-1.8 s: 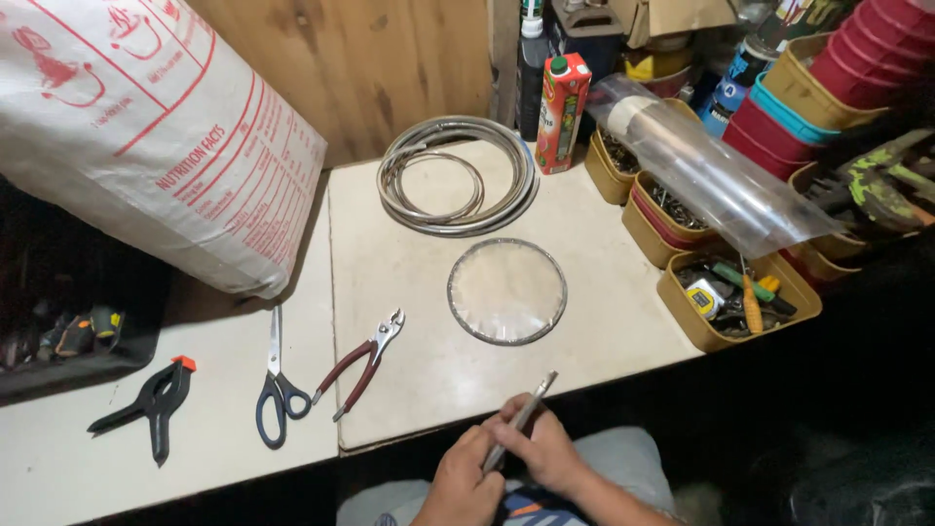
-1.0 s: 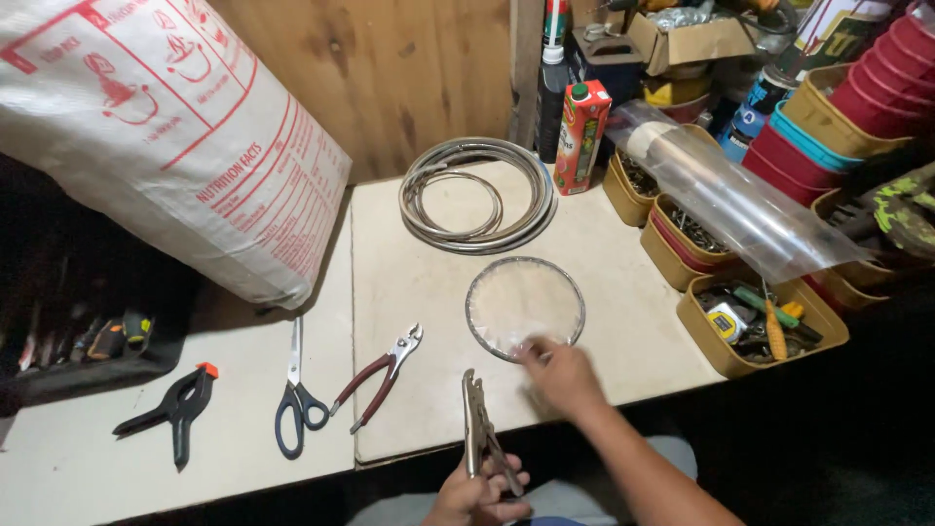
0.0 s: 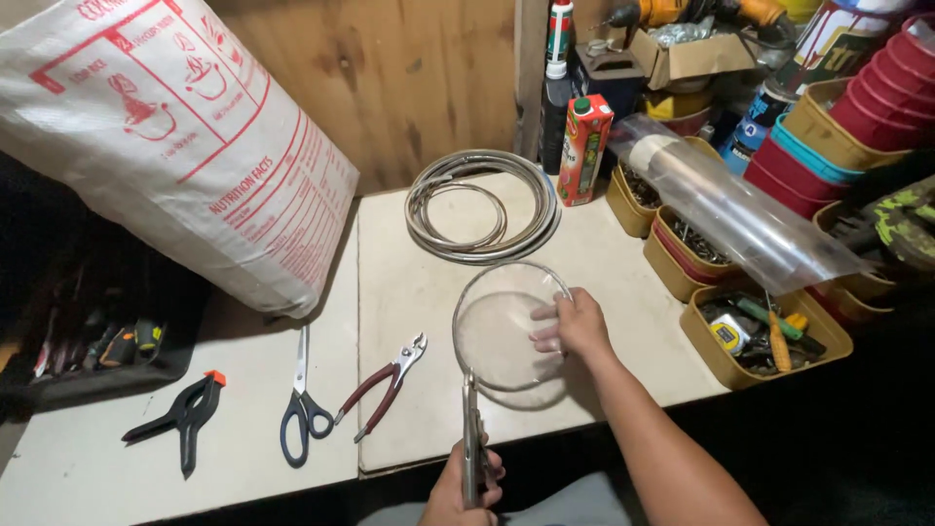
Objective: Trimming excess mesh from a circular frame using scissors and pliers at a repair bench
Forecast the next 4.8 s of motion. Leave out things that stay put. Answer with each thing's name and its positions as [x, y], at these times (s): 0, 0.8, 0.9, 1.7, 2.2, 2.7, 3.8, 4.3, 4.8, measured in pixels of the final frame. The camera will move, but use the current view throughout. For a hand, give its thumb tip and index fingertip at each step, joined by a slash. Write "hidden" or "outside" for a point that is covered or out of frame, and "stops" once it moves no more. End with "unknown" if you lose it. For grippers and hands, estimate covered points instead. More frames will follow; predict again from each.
round metal frame with translucent mesh: [513, 327] [492, 296] [493, 295] [489, 284] [490, 270] [489, 264] [495, 268] [505, 277] [552, 309]
silver locking pliers: [472, 440] [473, 435] [473, 430] [479, 437] [473, 419] [470, 419] [486, 426] [497, 420] [429, 394]
left hand: [484, 517]/[488, 438] [472, 508]/[473, 420] [471, 505]/[477, 421] [475, 506]/[486, 432] [474, 497]/[480, 416] [472, 492]/[469, 409] [481, 498]/[487, 410] [489, 494]/[501, 417] [452, 431]/[423, 382]
right hand: [557, 294]/[556, 301] [552, 274]/[547, 277] [555, 284]/[548, 274] [557, 285]/[553, 278] [562, 286]/[557, 279] [554, 291]/[552, 286] [543, 312]/[551, 306] [546, 317]/[554, 310] [586, 325]/[589, 320]

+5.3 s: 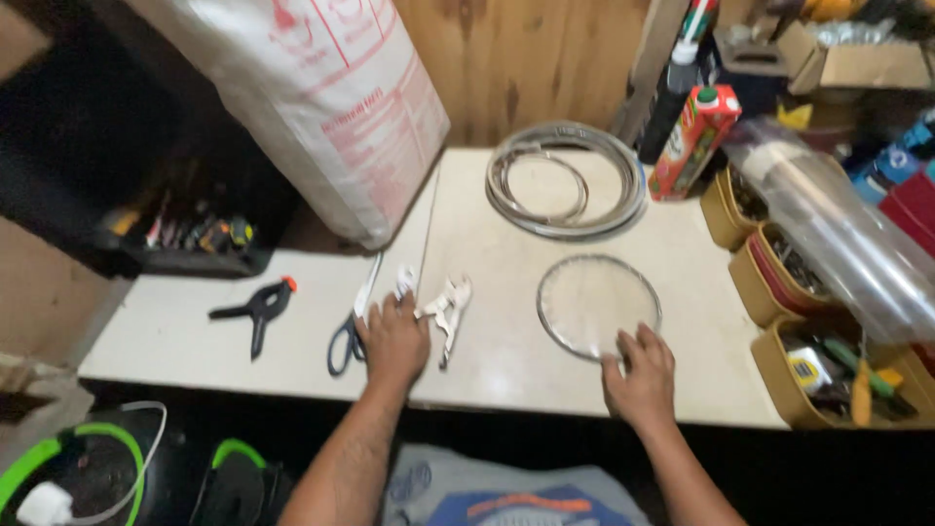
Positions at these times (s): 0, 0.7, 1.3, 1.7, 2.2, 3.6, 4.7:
round metal frame with translucent mesh: [599, 307] [593, 305] [591, 311] [579, 337] [558, 357] [525, 362] [516, 331]
red-handled pliers: [400, 302] [365, 293] [369, 305] stops
left hand: [425, 320]/[409, 293] [386, 314]/[359, 290] [403, 324]/[375, 301] [552, 389]/[556, 373] [545, 420]/[550, 405] [528, 427]/[531, 415] [532, 379]/[532, 376]
right hand: [608, 357]/[620, 333] [590, 365]/[594, 342] [591, 369]/[593, 360] [576, 393]/[574, 385] [558, 415]/[560, 401] [564, 414]/[554, 403] [549, 378]/[542, 357]

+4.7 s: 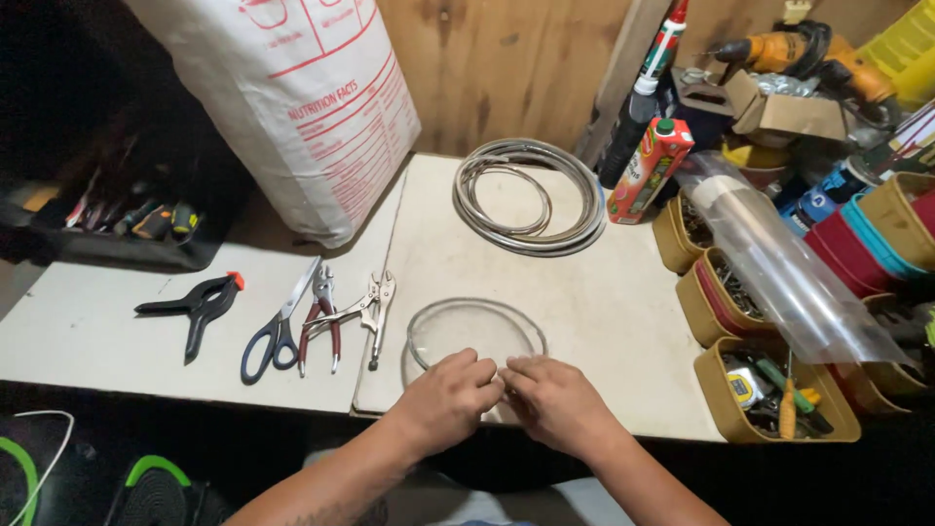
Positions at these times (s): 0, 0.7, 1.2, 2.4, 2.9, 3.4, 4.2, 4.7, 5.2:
round metal frame with translucent mesh: [476, 345] [464, 329] [465, 334] [465, 317] [467, 327] [482, 322] [485, 340] [487, 326] [493, 336]
left hand: [490, 394]/[491, 391] [459, 365]/[453, 364] [448, 383]/[454, 364] [481, 370]/[479, 350] [443, 372]/[447, 350] [471, 338]/[456, 357] [477, 394]/[467, 368] [484, 337]/[472, 350] [467, 382]/[472, 360]
right hand: [507, 393]/[500, 372] [500, 372]/[491, 355] [492, 374]/[480, 359] [496, 364]/[484, 352] [496, 364]/[482, 355] [500, 353]/[490, 345] [497, 388]/[488, 368] [507, 349]/[499, 331] [525, 377]/[522, 361]

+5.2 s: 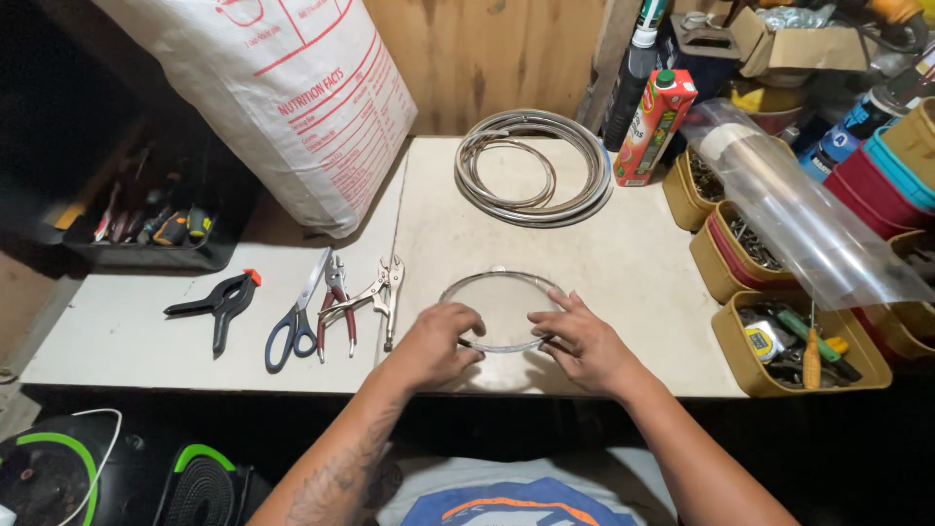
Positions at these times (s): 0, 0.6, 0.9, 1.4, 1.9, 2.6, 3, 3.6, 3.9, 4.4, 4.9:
round metal frame with translucent mesh: [503, 310] [501, 298] [494, 301] [502, 304] [504, 310] [502, 300] [504, 302] [481, 304] stops
left hand: [480, 356]/[483, 334] [501, 334]/[494, 342] [487, 347]/[488, 306] [492, 365]/[488, 347] [467, 357]/[472, 344] [502, 350]/[499, 352] [481, 350]/[477, 337] [452, 362]/[457, 336] [443, 357]/[444, 338] [452, 386]/[438, 342] [462, 372]/[444, 332]
right hand: [538, 347]/[534, 332] [517, 337]/[508, 328] [529, 328]/[518, 320] [512, 359]/[503, 340] [529, 364]/[536, 364] [514, 356]/[512, 350] [517, 351]/[514, 341] [507, 368]/[501, 342] [469, 376]/[469, 349] [475, 371]/[480, 374] [466, 428]/[475, 373]

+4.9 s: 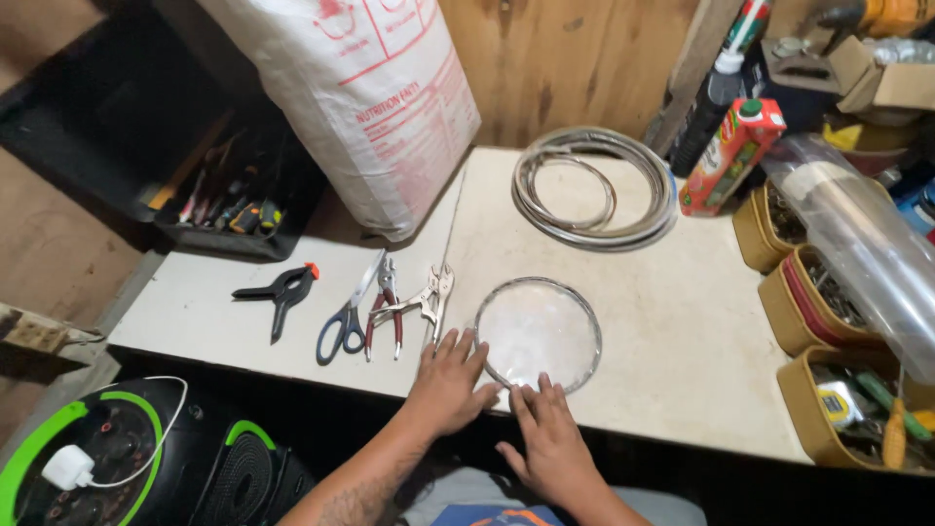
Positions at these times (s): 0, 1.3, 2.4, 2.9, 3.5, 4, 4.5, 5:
dark-handled scissors: [352, 305] [331, 337] [476, 389] [474, 400] [502, 372] [473, 386] [472, 383] [481, 413]
left hand: [500, 387]/[485, 344] [332, 374]/[311, 378] [475, 441]/[460, 434] [468, 457]/[449, 458] [506, 420]/[488, 410] [475, 436]/[459, 425] [459, 434]/[447, 415] [440, 458]/[439, 434]
right hand: [498, 444]/[513, 391] [583, 369]/[576, 363] [545, 392]/[548, 386] [547, 396]/[548, 389] [545, 398]/[550, 395] [550, 432]/[551, 398] [561, 418]/[558, 387] [573, 402]/[569, 386]

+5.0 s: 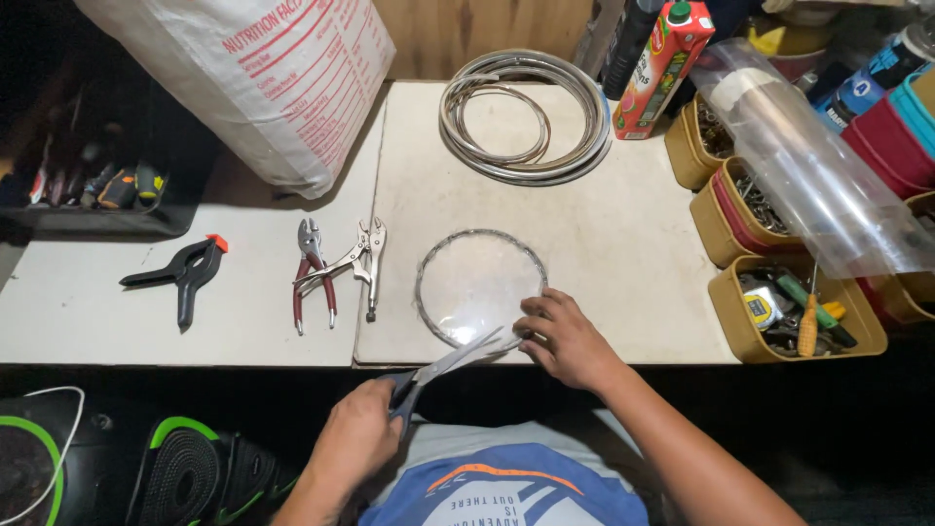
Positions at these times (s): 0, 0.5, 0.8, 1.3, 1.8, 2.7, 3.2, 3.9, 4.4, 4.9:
dark-handled scissors: [431, 371] [429, 372] [429, 367] [429, 366] [439, 369] [437, 364] [431, 365] [452, 360] [454, 359] [459, 356]
left hand: [396, 420]/[392, 396] [387, 406]/[386, 399] [381, 401]/[387, 394] [369, 394]/[377, 396] [392, 408]/[391, 404] [397, 406]/[392, 384] [379, 401]/[383, 395] [417, 379]/[413, 383] [414, 379]/[411, 381] [422, 378]/[418, 377]
right hand: [523, 345]/[518, 329] [518, 342]/[522, 338] [517, 341]/[520, 335] [515, 344]/[517, 335] [523, 341]/[517, 324] [523, 329]/[521, 314] [524, 329]/[522, 316] [527, 325]/[523, 314] stops

